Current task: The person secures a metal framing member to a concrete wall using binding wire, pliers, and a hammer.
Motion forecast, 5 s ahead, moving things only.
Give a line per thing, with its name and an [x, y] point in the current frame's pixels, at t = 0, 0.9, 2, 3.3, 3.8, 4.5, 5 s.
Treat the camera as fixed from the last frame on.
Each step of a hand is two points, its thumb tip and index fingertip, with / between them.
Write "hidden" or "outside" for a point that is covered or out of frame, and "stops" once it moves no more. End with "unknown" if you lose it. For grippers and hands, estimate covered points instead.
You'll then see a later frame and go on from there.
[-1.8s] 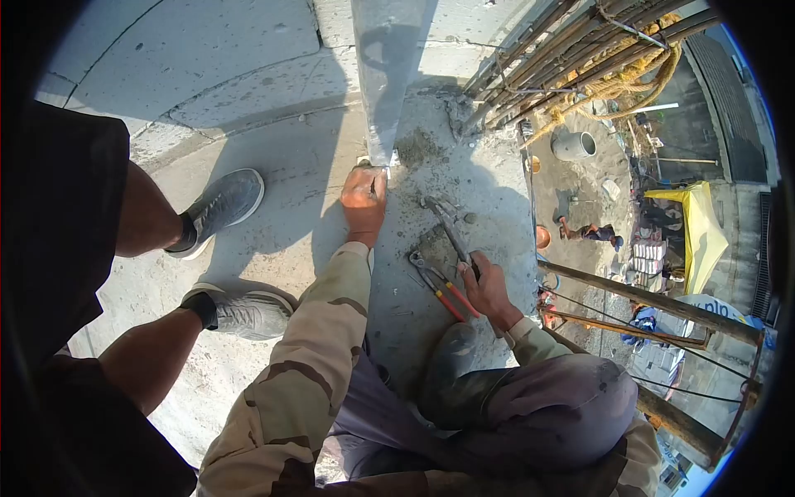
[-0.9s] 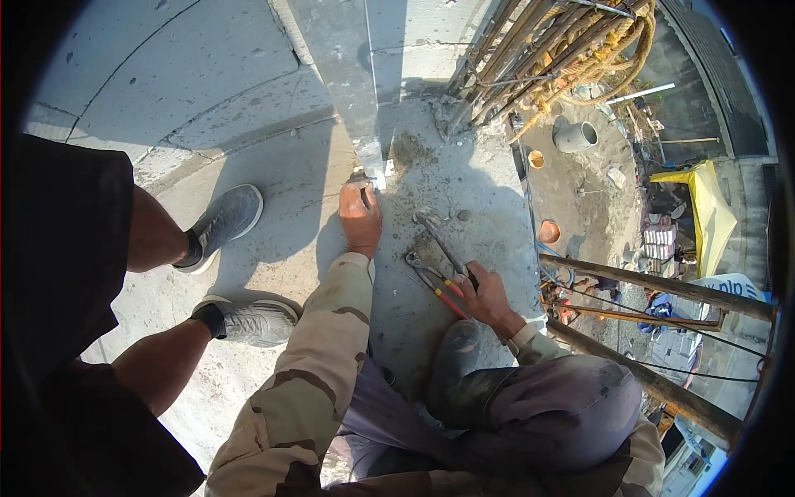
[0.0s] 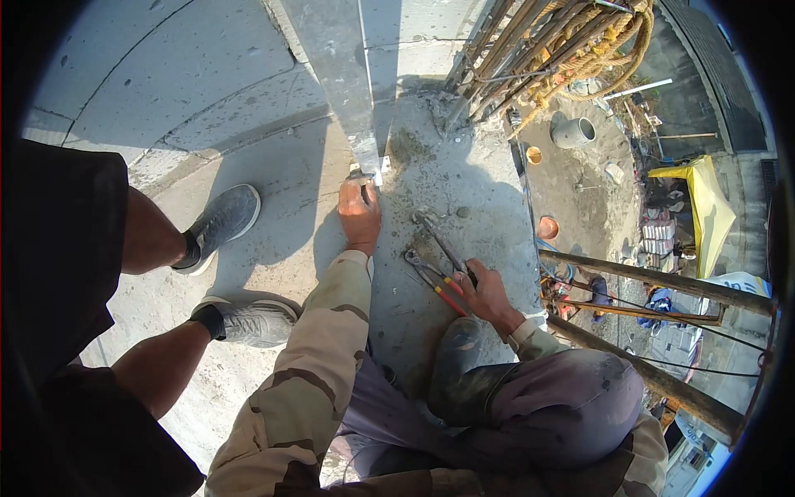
claw hammer: [452, 255] [451, 254] [427, 215] [434, 193] [431, 190] [432, 190] [431, 183]
long metal framing stud: [338, 68] hidden [350, 87] [355, 79] [363, 69] stops
right hand: [457, 276]/[464, 269] [456, 276]/[464, 269] [438, 239]/[445, 227] [448, 205]/[451, 192] [449, 202]/[451, 191] [452, 196]/[455, 182] [451, 191]/[452, 178]

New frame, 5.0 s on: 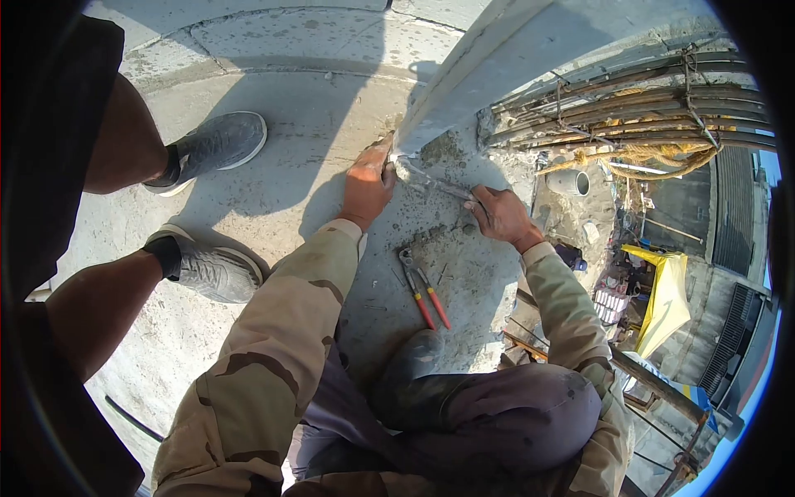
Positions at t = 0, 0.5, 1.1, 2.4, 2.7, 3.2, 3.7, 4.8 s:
claw hammer: [455, 191] [458, 196] [452, 201] [480, 298] [479, 292] [481, 288] [464, 258] [386, 191]
long metal framing stud: [484, 62] [481, 66] [481, 66] [461, 96] stops
small nail: hidden hidden hidden hidden [384, 214] [381, 143] [380, 148] hidden
left hand: [387, 165]/[391, 135] [388, 166]/[390, 138] [386, 171]/[380, 130] [393, 286]/[401, 283] [384, 225]/[385, 214] [383, 135]/[381, 124] [383, 143]/[380, 130] [381, 148]/[372, 122]
right hand: [471, 208]/[478, 195] [472, 211]/[478, 199] [468, 209]/[474, 200] [479, 303]/[476, 317] [480, 302]/[475, 316] [480, 300]/[476, 314] [478, 296]/[487, 290] [376, 220]/[392, 216]

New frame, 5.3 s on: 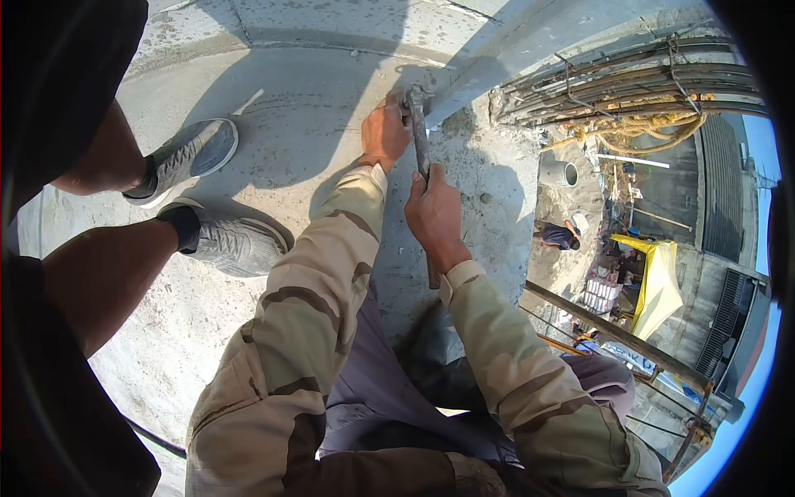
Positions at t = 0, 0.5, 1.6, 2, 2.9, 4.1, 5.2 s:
claw hammer: [422, 155] [434, 147] [423, 156] [409, 156] [418, 158] [506, 265] hidden
long metal framing stud: [515, 50] [515, 50] [515, 50] [515, 50] [515, 50] [515, 50] [490, 2]
small nail: [463, 242] [463, 242] [463, 242] [463, 242] [463, 242] hidden [439, 128]
left hand: [410, 116]/[401, 92] [404, 117]/[388, 83] [390, 110]/[360, 78] [359, 102]/[334, 80] [356, 103]/[336, 86] [400, 278]/[406, 262] [440, 133]/[431, 106]
right hand: [415, 172]/[428, 173] [419, 175]/[432, 170] [419, 186]/[430, 180] [416, 187]/[427, 180] [416, 185]/[429, 182] [508, 284]/[510, 291] [469, 128]/[471, 124]

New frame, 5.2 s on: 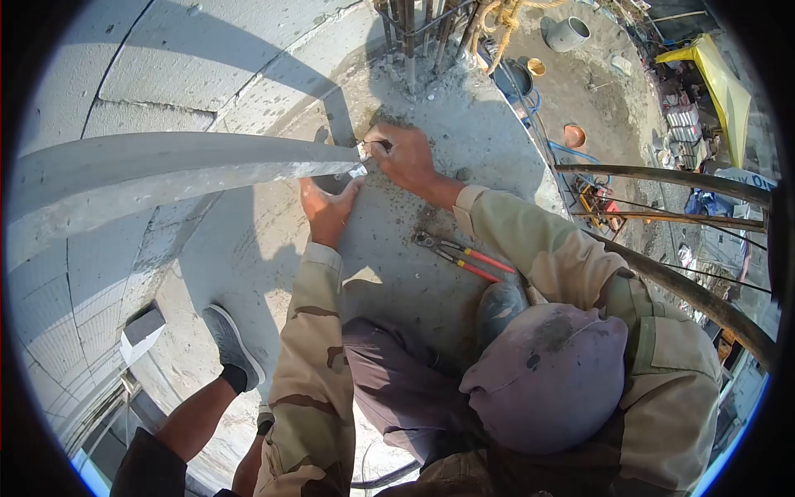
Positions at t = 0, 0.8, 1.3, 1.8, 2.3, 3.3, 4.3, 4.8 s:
claw hammer: hidden [508, 195] [508, 195] [513, 244] [437, 190] [395, 183] [392, 193] [400, 181]
long metal framing stud: [186, 168] [192, 157] [202, 145] [213, 122] [245, 108] [243, 101] [224, 105] [231, 105]
left hand: [356, 174]/[329, 160] [361, 165]/[355, 147] [363, 161]/[356, 150] [362, 159]/[350, 146] [361, 164]/[345, 144] [362, 160]/[348, 146] [368, 168]/[343, 155] [366, 169]/[337, 167]
right hand: [376, 145]/[375, 139] [369, 157]/[357, 147] [377, 158]/[358, 146] [518, 256]/[530, 246] [447, 211]/[446, 185] [408, 197]/[412, 188] [404, 208]/[413, 199] [405, 198]/[414, 188]

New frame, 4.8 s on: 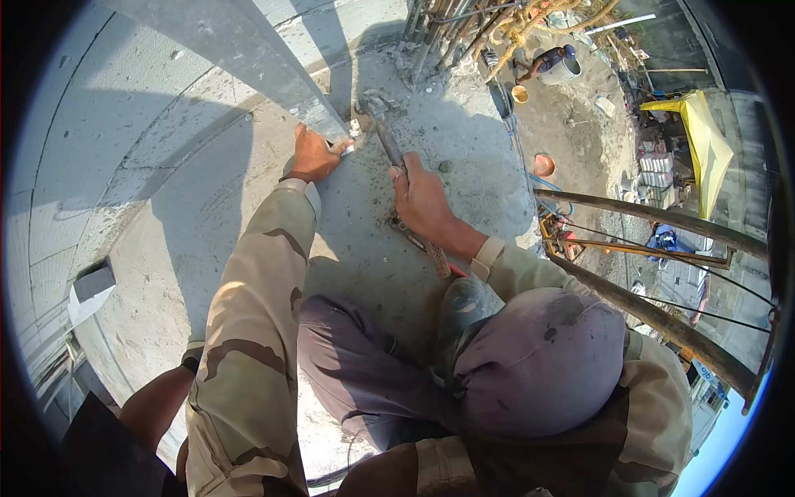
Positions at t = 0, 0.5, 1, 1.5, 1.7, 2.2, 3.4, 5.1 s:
claw hammer: [394, 154] [388, 158] [395, 150] [390, 149] [386, 151] [508, 237] hidden [505, 324]
long metal framing stud: [242, 52] [230, 46] [242, 56] [226, 44] [210, 36] outside hidden outside
left hand: [352, 146]/[323, 141] [350, 145]/[325, 129] [353, 139]/[318, 141] [355, 138]/[327, 127] [352, 142]/[322, 138] [311, 172]/[229, 96] unknown
right hand: [393, 173]/[402, 166] [389, 179]/[399, 176] [394, 174]/[404, 171] [392, 168]/[403, 166] [393, 170]/[404, 169] [502, 252]/[507, 256] [498, 273]/[505, 270] unknown

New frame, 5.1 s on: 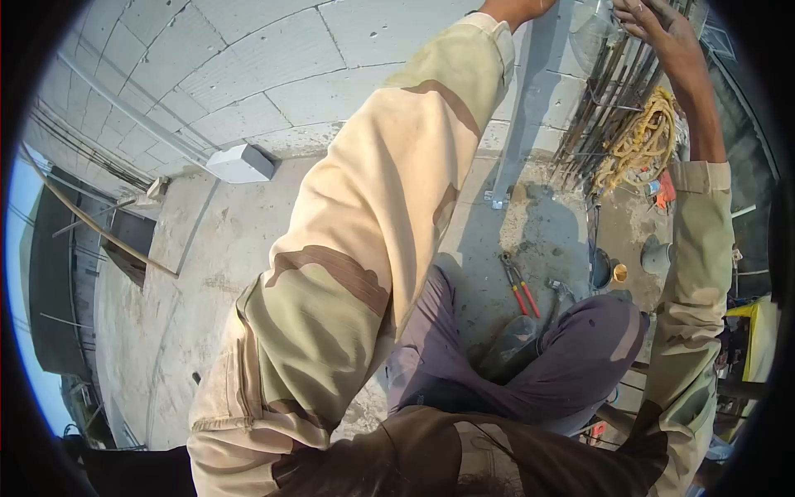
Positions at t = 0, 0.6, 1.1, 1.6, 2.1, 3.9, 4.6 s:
long metal framing stud: [528, 81] outside outside [565, 10] [566, 27] hidden [531, 89]
left hand: outside outside outside [521, 168]/[487, 118] [452, 291]/[441, 276] unknown

